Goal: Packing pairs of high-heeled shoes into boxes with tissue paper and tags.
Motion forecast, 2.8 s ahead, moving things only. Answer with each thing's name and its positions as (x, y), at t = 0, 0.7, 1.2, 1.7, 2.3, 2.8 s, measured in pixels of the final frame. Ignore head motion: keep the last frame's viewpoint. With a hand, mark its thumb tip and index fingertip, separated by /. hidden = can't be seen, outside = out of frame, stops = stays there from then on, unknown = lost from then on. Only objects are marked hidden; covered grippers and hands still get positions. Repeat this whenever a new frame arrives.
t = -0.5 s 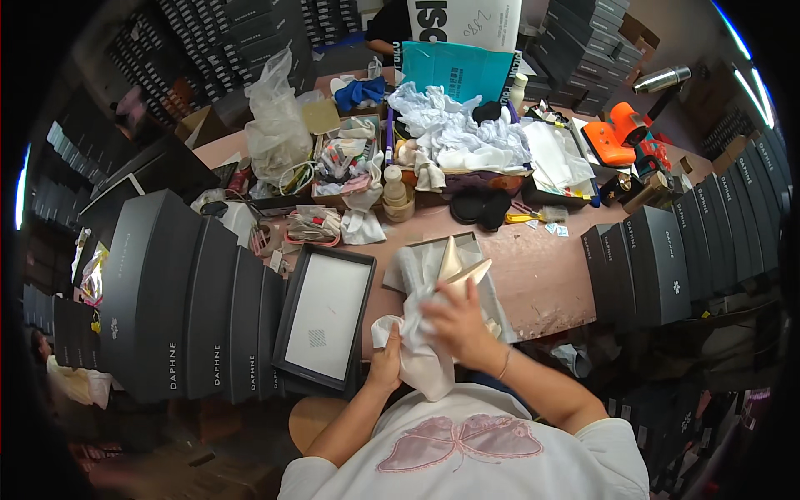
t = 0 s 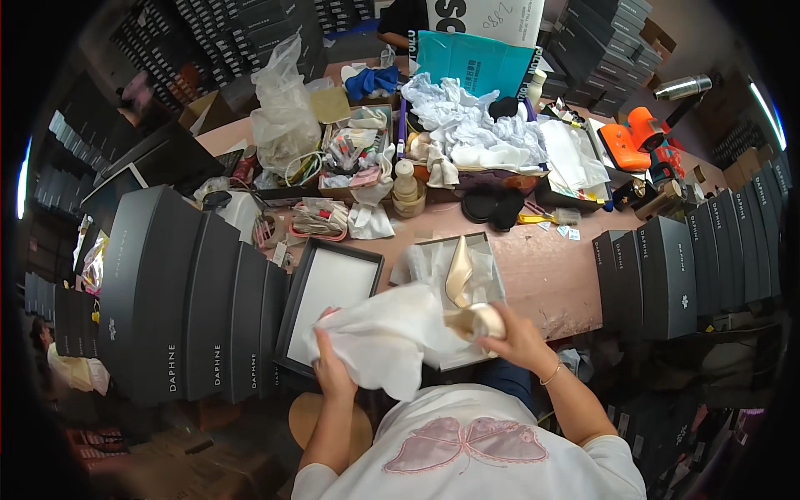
cream satin high-heeled shoe: (468, 322) (434, 373) (439, 365) (453, 370) (442, 358) (437, 361)
white translucent shoe bag: (381, 337) (370, 273) stops
white tissue paper stuffing wad: hidden (465, 348) (419, 335) (441, 344) (431, 334) (475, 299)
left hand: (322, 328)/(340, 310) (449, 326)/(470, 348) (403, 339)/(438, 333) (415, 335)/(449, 332) (410, 328)/(441, 325) (402, 334)/(436, 334)
right hand: (481, 341)/(489, 305) (485, 357)/(476, 327) (425, 345)/(428, 327) (439, 359)/(445, 333) (448, 343)/(446, 327) (460, 327)/(466, 319)

